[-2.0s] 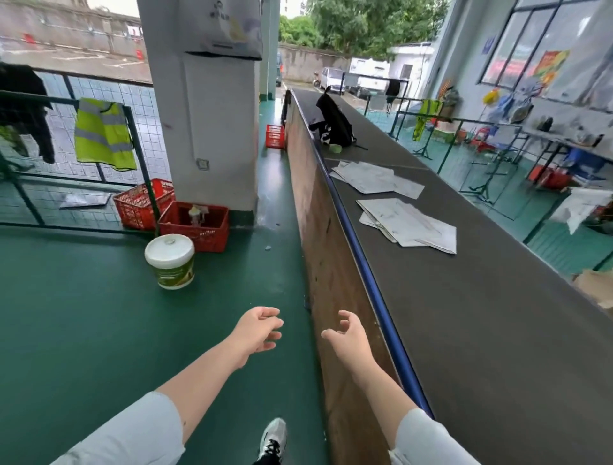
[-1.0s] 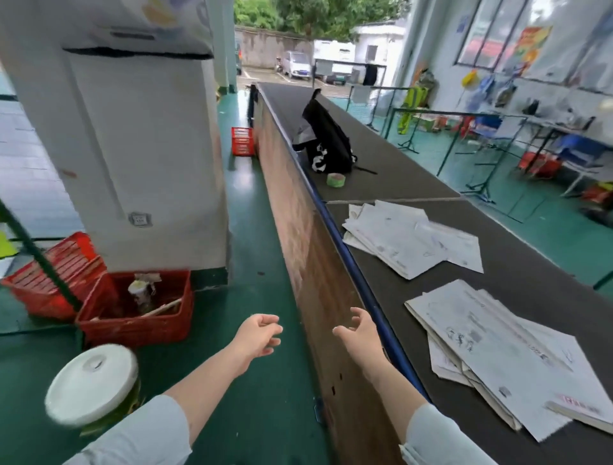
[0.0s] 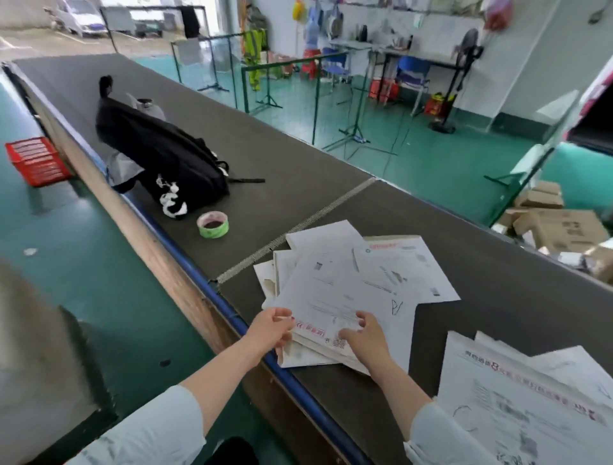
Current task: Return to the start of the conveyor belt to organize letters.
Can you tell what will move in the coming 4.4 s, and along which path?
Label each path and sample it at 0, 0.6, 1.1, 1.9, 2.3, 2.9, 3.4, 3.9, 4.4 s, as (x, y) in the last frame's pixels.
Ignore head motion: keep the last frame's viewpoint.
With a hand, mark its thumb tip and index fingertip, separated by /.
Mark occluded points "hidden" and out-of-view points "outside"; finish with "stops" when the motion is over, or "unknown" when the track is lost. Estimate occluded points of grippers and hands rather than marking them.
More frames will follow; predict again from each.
white envelope with red stripe, marked A: (350, 305) (338, 314) (337, 319) (334, 311) (315, 298) (331, 299) (328, 294) (336, 300) (333, 309)
stack of white envelopes: (335, 305) (335, 305) (335, 305) (335, 305) (335, 305) (330, 309) (328, 305) (335, 310) (335, 320)
left hand: (291, 321)/(290, 314) (321, 278)/(325, 265) (321, 279)/(325, 259) (300, 280)/(299, 276) (283, 305)/(275, 303) (292, 307)/(295, 309) (304, 310)/(300, 328) (304, 305)/(296, 325) (301, 312)/(294, 315)
right hand: (341, 335)/(353, 314) (325, 317)/(354, 304) (327, 330)/(355, 313) (362, 329)/(381, 319) (351, 324)/(362, 318) (370, 298)/(376, 299) (372, 285)/(382, 283) (370, 293)/(381, 299) (372, 325)/(375, 322)

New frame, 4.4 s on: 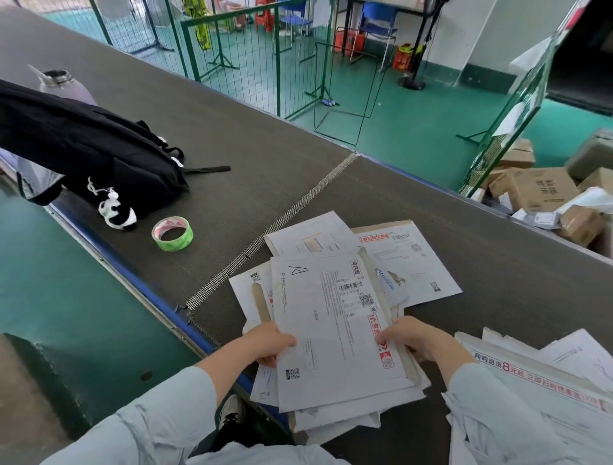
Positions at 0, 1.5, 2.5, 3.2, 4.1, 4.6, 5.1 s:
white envelope with red stripe, marked A: (330, 326) (341, 271) (333, 270) (363, 249) (390, 275) (388, 318) (459, 435)
stack of white envelopes: (333, 336) (336, 287) (328, 287) (355, 261) (381, 269) (383, 315) (445, 429)
left hand: (295, 338)/(287, 344) (300, 274)/(297, 283) (303, 257)/(291, 261) (335, 249)/(334, 237) (345, 267)/(334, 242) (356, 259)/(351, 257) (449, 359)/(436, 356)
right hand: (376, 342)/(378, 336) (379, 284)/(387, 281) (380, 297)/(387, 283) (400, 252)/(409, 256) (443, 284)/(456, 273) (469, 295)/(472, 292) outside

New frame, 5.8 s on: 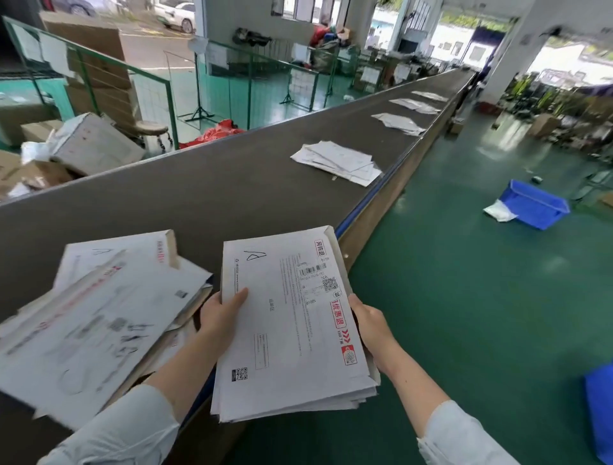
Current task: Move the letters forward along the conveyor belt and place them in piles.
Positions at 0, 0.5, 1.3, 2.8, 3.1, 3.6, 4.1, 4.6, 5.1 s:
white envelope with red stripe, marked A: (287, 321) (384, 237) (445, 161) (424, 110) (410, 107) stops
stained envelope with waybill and purple patch: hidden hidden (414, 196) (409, 129) (394, 121) (386, 105) (385, 109) (391, 118) (395, 130)
stack of white envelopes: (290, 326) (377, 252) (426, 183) (416, 121) (401, 115) (392, 102) (392, 106) (396, 115) (399, 128)
left hand: (247, 290)/(246, 293) (340, 230)/(338, 231) (412, 174)/(410, 183) (408, 120)/(403, 120) (398, 117)/(392, 115) (394, 106)/(387, 102) (394, 107)/(389, 106) (398, 116)/(393, 116) (397, 130)/(392, 130)
right hand: (342, 297)/(335, 324) (411, 256)/(409, 254) (452, 183)/(452, 180) (432, 122)/(430, 120) (416, 119)/(414, 117) (414, 116)/(411, 114) (402, 111)/(397, 111) (407, 120)/(403, 119) (408, 128)/(411, 129)

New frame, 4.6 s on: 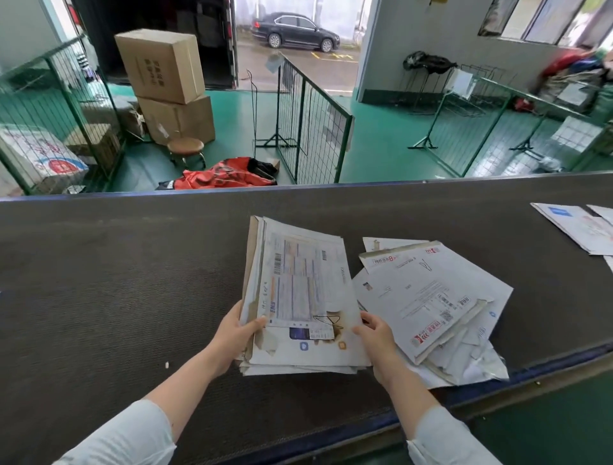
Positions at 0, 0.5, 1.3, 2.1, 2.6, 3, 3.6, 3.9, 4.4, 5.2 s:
stained envelope with waybill and purple patch: (302, 292) (275, 344) (354, 287) (412, 282) (412, 282) (412, 282) (412, 282) (412, 282) (412, 282) hidden
white envelope with blue print, marked A: hidden hidden (269, 344) (276, 311) (289, 341) (285, 355) (403, 306) stops
white envelope with red stripe, marked D: hidden hidden hidden hidden hidden hidden (278, 355) (271, 353) (277, 329) (384, 319)
stack of white envelopes: (299, 300) (270, 353) (266, 352) (276, 320) (290, 349) (285, 363) (276, 368) (273, 367) (264, 392) (315, 371)
left hand: (267, 317)/(263, 300) (230, 363)/(229, 349) (228, 362)/(229, 350) (238, 337)/(235, 327) (256, 357)/(253, 350) (249, 380)/(247, 377) (235, 381)/(235, 377) (229, 381)/(232, 379) (221, 374)/(228, 375) (281, 371)/(281, 352)
right hand: (356, 330)/(354, 317) (327, 368)/(330, 380) (394, 345)/(386, 339) (325, 348)/(328, 343) (342, 372)/(341, 364) (318, 380)/(322, 374) (355, 351)/(376, 338) (318, 376)/(315, 362) (323, 371)/(323, 363) (408, 387)/(411, 372)

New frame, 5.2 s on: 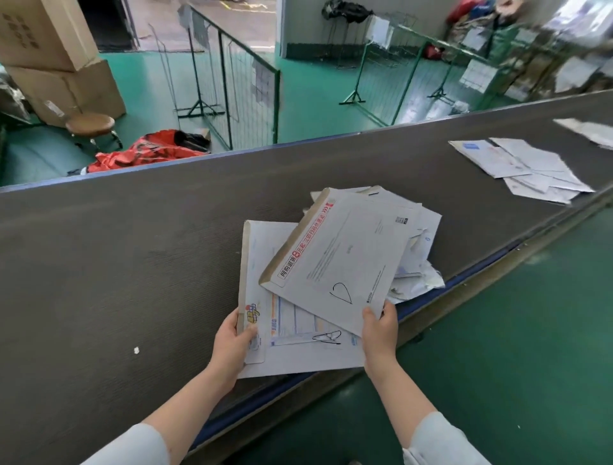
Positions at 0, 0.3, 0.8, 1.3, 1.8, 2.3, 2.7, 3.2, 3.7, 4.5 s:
white envelope with red stripe, marked D: (340, 259) (414, 240) (491, 232) (606, 215) outside outside outside outside outside hidden
stack of white envelopes: (287, 316) (316, 255) (322, 265) stops
left hand: (255, 325)/(252, 308) (327, 282)/(321, 267) (441, 256)/(440, 249) (548, 222)/(546, 212) outside outside outside outside outside/(605, 127) outside/(611, 168)
right hand: (368, 308)/(369, 296) (454, 285)/(451, 271) (535, 274)/(535, 264) outside outside outside outside outside outside (609, 152)/(603, 151)

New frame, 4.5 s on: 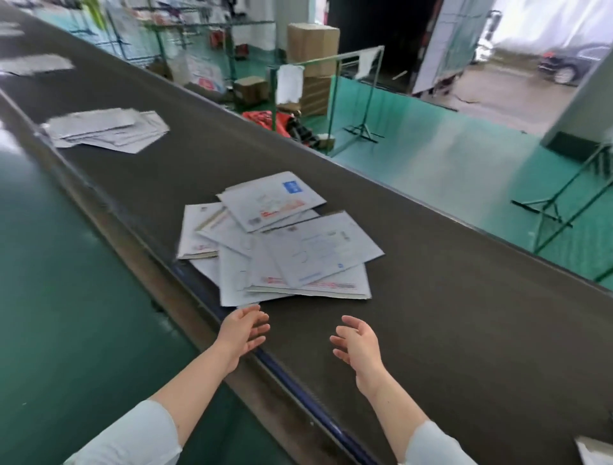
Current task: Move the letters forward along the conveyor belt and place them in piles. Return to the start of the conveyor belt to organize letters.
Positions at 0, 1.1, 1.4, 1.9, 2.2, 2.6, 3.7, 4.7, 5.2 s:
left hand: (260, 314)/(261, 308) outside outside outside outside outside outside outside outside
right hand: (342, 332)/(342, 320) outside outside outside outside outside outside outside outside

